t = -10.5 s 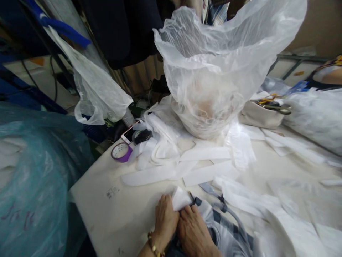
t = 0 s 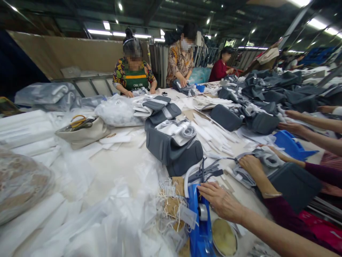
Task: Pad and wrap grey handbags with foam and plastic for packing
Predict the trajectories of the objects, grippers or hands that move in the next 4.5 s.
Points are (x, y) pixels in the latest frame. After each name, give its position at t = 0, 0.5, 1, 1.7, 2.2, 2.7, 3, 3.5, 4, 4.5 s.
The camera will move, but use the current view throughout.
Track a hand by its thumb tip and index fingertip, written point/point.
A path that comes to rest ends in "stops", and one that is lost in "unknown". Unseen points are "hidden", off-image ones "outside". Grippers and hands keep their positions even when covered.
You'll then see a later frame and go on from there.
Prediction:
right hand: (211, 200)/(198, 194) (207, 199)/(201, 203) outside unknown

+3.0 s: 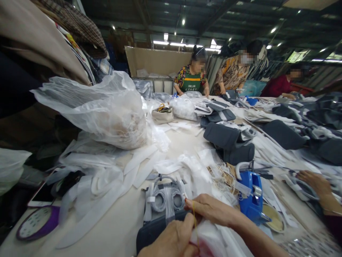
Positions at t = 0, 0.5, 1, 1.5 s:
bundle of white foam strips: (209, 241) (198, 227) (176, 213) (177, 209)
yellow rubber band: (193, 213) (193, 217) (192, 221) (190, 222)
left hand: (195, 251)/(200, 236) (192, 240)/(194, 222) (179, 207)/(178, 202) (180, 203)/(178, 198)
right hand: (184, 201)/(195, 224) (195, 230)/(201, 244) (214, 256)/(207, 254) (209, 211)/(199, 198)

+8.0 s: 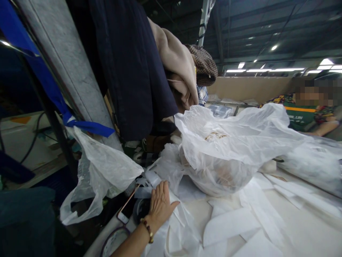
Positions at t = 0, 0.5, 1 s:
small crumpled clear plastic bag: (170, 163) (175, 156) (170, 164)
left hand: (174, 198)/(168, 182) (172, 160)/(170, 170) (168, 194)/(167, 204)

